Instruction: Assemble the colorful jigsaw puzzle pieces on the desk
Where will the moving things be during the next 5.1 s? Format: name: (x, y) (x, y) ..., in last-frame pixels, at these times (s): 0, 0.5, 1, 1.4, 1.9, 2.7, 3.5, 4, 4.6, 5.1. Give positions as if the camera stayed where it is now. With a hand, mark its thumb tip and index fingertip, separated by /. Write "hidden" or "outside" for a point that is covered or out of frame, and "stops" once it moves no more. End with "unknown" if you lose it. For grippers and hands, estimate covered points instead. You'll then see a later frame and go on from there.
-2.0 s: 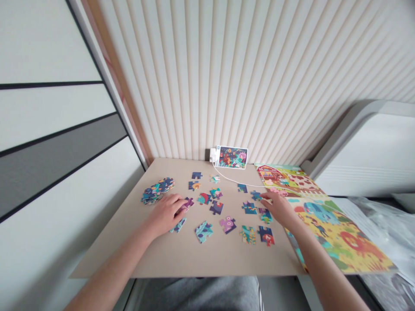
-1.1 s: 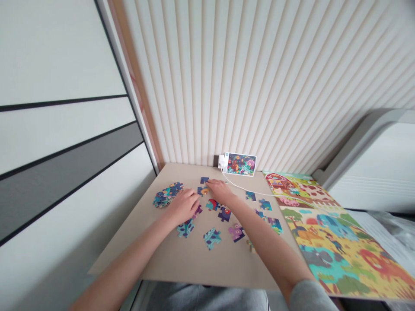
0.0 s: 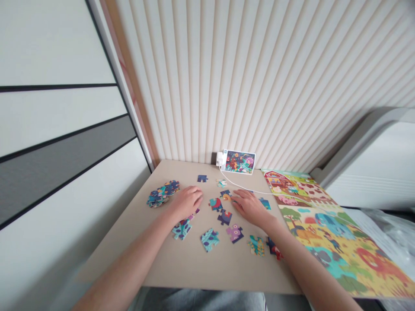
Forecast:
navy and orange puzzle piece: (226, 195) (231, 197) (231, 197) (231, 197) (231, 197) (231, 197) (235, 194) (237, 195) (237, 195) hidden
teal and red puzzle piece: (216, 204) (216, 204) (216, 204) (216, 204) (220, 202) (223, 199) (225, 201) (226, 203) stops
left hand: (202, 198)/(205, 198) (185, 184)/(192, 179) (199, 213)/(198, 203) (204, 209)/(201, 200) (213, 212)/(217, 209) (216, 218)/(223, 210) (217, 220)/(225, 214) (218, 221)/(225, 215) (206, 191)/(207, 184) (205, 194)/(207, 186)
right hand: (235, 203)/(230, 200) (239, 207)/(233, 202) (230, 224)/(225, 216) (228, 223)/(224, 218) (240, 208)/(236, 206) (244, 207)/(241, 200) (240, 209)/(234, 200) (241, 208)/(236, 200) (241, 208)/(236, 200) (222, 199)/(221, 190)

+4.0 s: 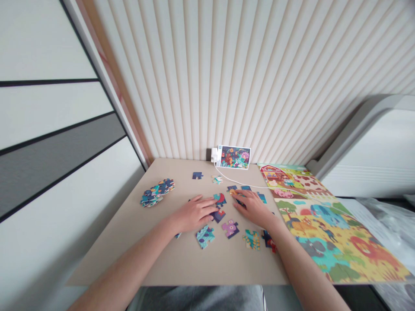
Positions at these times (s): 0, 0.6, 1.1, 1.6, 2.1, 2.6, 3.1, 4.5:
left hand: (213, 217)/(220, 211) (200, 188)/(202, 181) (199, 191)/(202, 183) (199, 191)/(201, 182) (199, 191)/(201, 182) (198, 190)/(201, 181) (189, 197)/(189, 196) (192, 216)/(192, 204)
right hand: (237, 203)/(231, 196) (236, 203)/(231, 195) (217, 195)/(216, 186) (215, 193)/(216, 185) (215, 193)/(216, 185) (218, 191)/(218, 184) (230, 198)/(226, 198) (232, 200)/(228, 199)

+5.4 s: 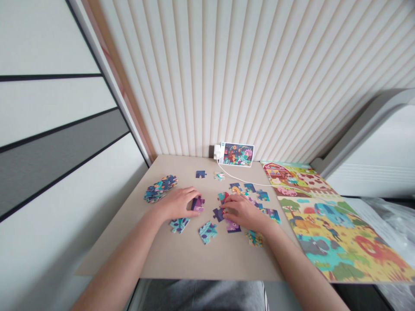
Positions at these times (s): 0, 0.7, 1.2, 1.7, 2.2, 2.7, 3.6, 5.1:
dark purple puzzle piece with red spot: (219, 213) (220, 214) (224, 206) (222, 201) (221, 203) (216, 203) (201, 183) (198, 187)
left hand: (199, 214)/(202, 198) (200, 216)/(204, 196) (200, 216)/(205, 196) (201, 216)/(206, 196) (204, 204)/(206, 193) (213, 213)/(216, 195) (200, 188)/(200, 180) (189, 225)/(196, 219)
right hand: (225, 215)/(220, 209) (225, 216)/(219, 209) (227, 203)/(226, 203) (227, 199)/(227, 197) (225, 201)/(224, 197) (220, 202)/(220, 198) (229, 197)/(225, 196) (207, 250)/(204, 240)

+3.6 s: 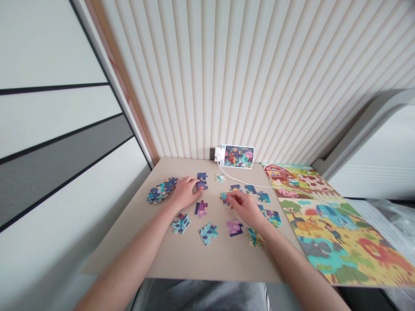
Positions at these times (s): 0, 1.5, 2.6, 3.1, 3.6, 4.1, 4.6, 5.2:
light blue leaf-pattern puzzle piece: (208, 232) (209, 234) (201, 244) stops
left hand: (201, 190)/(201, 182) (190, 225)/(197, 220) (196, 254)/(204, 238) stops
right hand: (229, 198)/(226, 198) (208, 251)/(205, 240) (276, 219)/(269, 214) (259, 186)/(257, 185) (260, 183)/(257, 184) (253, 190)/(250, 185) (253, 186)/(249, 182) (254, 185)/(250, 183)

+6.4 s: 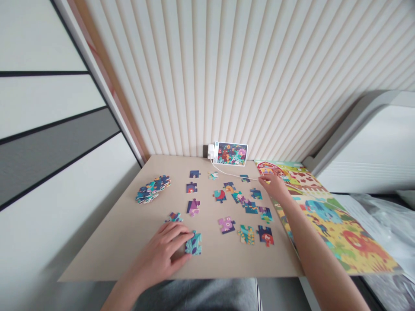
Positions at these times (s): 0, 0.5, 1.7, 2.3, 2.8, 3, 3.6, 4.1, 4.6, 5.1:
yellow and green puzzle piece: (246, 234) (246, 234) (246, 234) (246, 234) (246, 234) (246, 234) (245, 234) (261, 250) stops
navy and red puzzle piece: (265, 235) (265, 235) (265, 235) (265, 235) (265, 235) (265, 234) (260, 217) stops
purple and green puzzle piece: (265, 213) (265, 213) (265, 213) (265, 213) (265, 213) (264, 213) (261, 205) stops
left hand: (187, 253)/(196, 237) (187, 250)/(195, 236) (187, 251)/(195, 236) (187, 251)/(196, 236) (187, 251)/(195, 236) (187, 251)/(196, 236) (187, 251)/(196, 236) (187, 251)/(195, 237) (188, 252)/(196, 236) (196, 191)/(200, 188)
right hand: (260, 180)/(258, 180) (260, 198)/(259, 191) (264, 191)/(263, 189) (263, 191)/(263, 189) (267, 213)/(264, 205) (268, 236)/(263, 221) (257, 239)/(249, 230) (273, 262)/(260, 250) (252, 187)/(247, 181) (247, 183)/(244, 176)

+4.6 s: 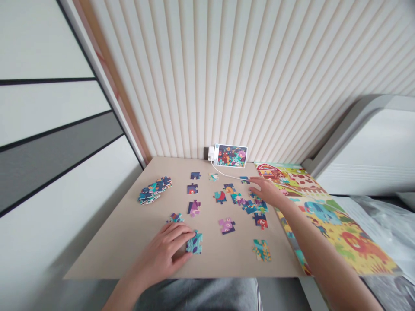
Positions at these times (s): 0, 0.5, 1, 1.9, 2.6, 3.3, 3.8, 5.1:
navy and orange puzzle piece: (229, 188) (229, 188) (229, 188) (229, 188) (225, 192) (223, 197) stops
white and mint puzzle piece: (214, 177) (214, 177) (214, 177) (214, 177) (216, 180) (212, 190) stops
teal multicolored puzzle piece: (237, 199) (237, 199) (237, 199) (237, 199) (232, 201) (232, 208) stops
left hand: (189, 252)/(197, 237) (196, 192)/(200, 189) (197, 183)/(199, 178) (208, 188)/(211, 181) (216, 199)/(220, 189) (212, 206)/(219, 201) (194, 224)/(198, 206) (187, 227)/(192, 209)
right hand: (251, 189)/(247, 183) (247, 185)/(244, 177) (249, 183)/(246, 177) (248, 188)/(244, 185) (230, 208)/(225, 196) (250, 212)/(245, 200) (247, 214)/(241, 203) (267, 264)/(260, 252)

